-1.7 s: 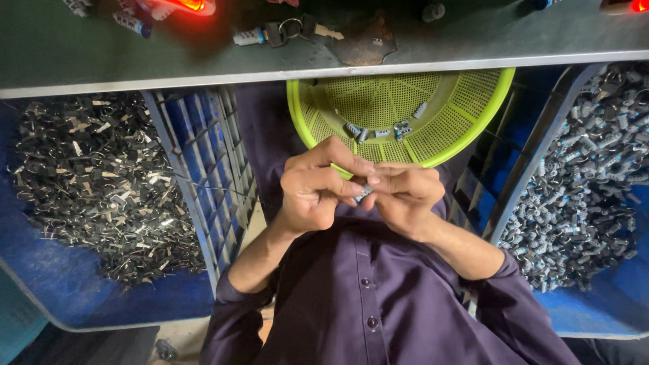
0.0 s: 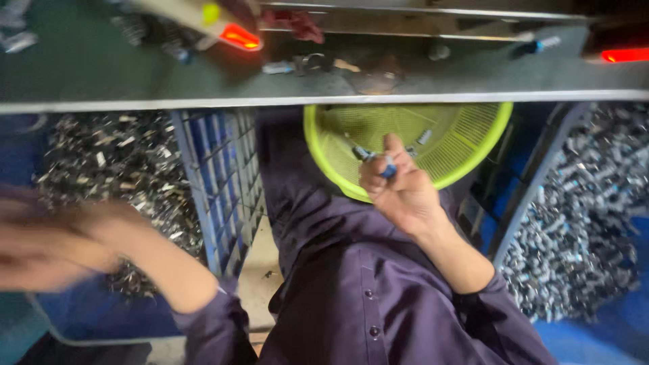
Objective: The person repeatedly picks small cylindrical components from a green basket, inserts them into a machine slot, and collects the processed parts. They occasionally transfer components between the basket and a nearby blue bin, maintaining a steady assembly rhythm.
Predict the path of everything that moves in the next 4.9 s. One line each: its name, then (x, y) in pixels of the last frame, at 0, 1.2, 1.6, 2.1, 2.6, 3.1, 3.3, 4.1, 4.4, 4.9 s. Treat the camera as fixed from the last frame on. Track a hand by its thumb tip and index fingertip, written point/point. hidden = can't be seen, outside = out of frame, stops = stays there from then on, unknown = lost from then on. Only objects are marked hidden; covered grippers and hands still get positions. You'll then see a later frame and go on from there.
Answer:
blue-capped lock cylinder: (387, 168) (488, 88) outside hidden hidden hidden hidden hidden hidden hidden
blue-capped lock cylinder: hidden hidden hidden hidden hidden (392, 157) (396, 159) (388, 162) (405, 180) (407, 194)
grey lock cylinder: hidden hidden hidden hidden hidden (357, 144) (358, 149) (363, 174) (366, 184) (370, 197)
left hand: (94, 222)/(64, 213) (397, 163)/(384, 140) (388, 160)/(382, 148) (399, 154)/(395, 155) (408, 151)/(405, 150) (377, 147)/(376, 143) (374, 151)/(377, 150) (373, 145)/(367, 160) (385, 176)/(406, 163) (405, 190)/(421, 181)
right hand: (394, 176)/(394, 150) (479, 67)/(513, 71) outside (453, 107)/(448, 107) (410, 157)/(410, 143) (410, 168)/(402, 152) (421, 159)/(407, 145) (391, 166)/(393, 156) (397, 178)/(399, 171) (412, 197)/(402, 179)

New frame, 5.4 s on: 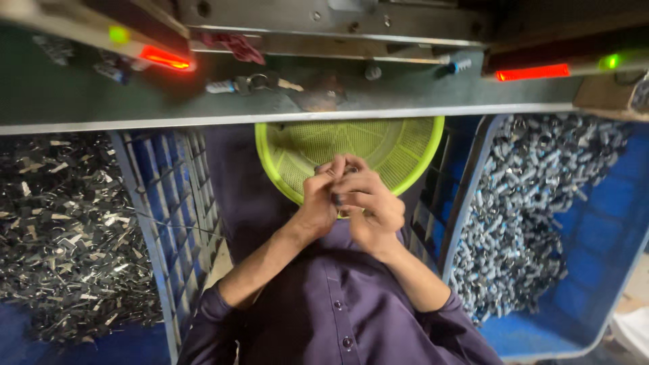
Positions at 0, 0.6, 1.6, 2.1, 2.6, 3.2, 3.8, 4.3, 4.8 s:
green plastic basket: (349, 154) (349, 154) (349, 154) (349, 154) (336, 147) (388, 211) (620, 199) (579, 220) (527, 245)
blue-capped lock cylinder: (339, 199) outside (351, 152) (536, 137) hidden hidden hidden hidden hidden
small blue-tipped lock part: (320, 171) (320, 171) (320, 171) (320, 171) (320, 171) (339, 251) (537, 149) hidden hidden
small grey metal part: (348, 172) (348, 172) (348, 172) (348, 172) (348, 172) (368, 264) (532, 193) hidden hidden
left hand: (336, 158)/(351, 170) (318, 158)/(325, 176) (373, 207)/(374, 197) (302, 183)/(303, 181) (302, 211)/(308, 188) (323, 272)/(323, 266) (305, 198)/(321, 193) (324, 195)/(325, 195) (319, 186)/(340, 178)
right hand: (353, 193)/(351, 194) outside (364, 138)/(350, 142) (573, 131)/(570, 118) outside (453, 265)/(434, 239) (574, 274)/(605, 255) unknown

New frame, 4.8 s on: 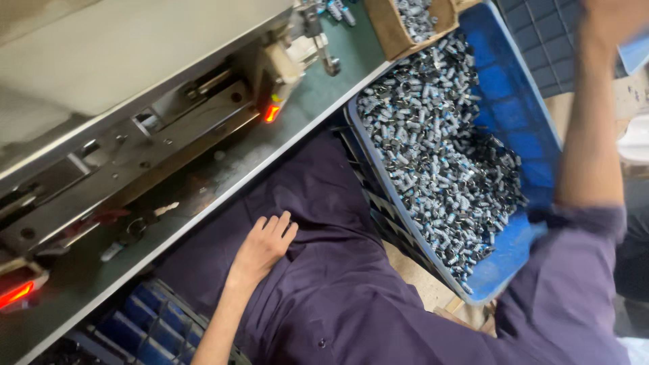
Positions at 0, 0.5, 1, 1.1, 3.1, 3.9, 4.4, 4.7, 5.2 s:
green plastic basket: (448, 174) (407, 246) (259, 225) (261, 220) (274, 210) (258, 211) (268, 209) stops
left hand: (281, 242)/(291, 223) (315, 303)/(312, 277) (213, 293)/(218, 262) (230, 304)/(236, 261) unknown

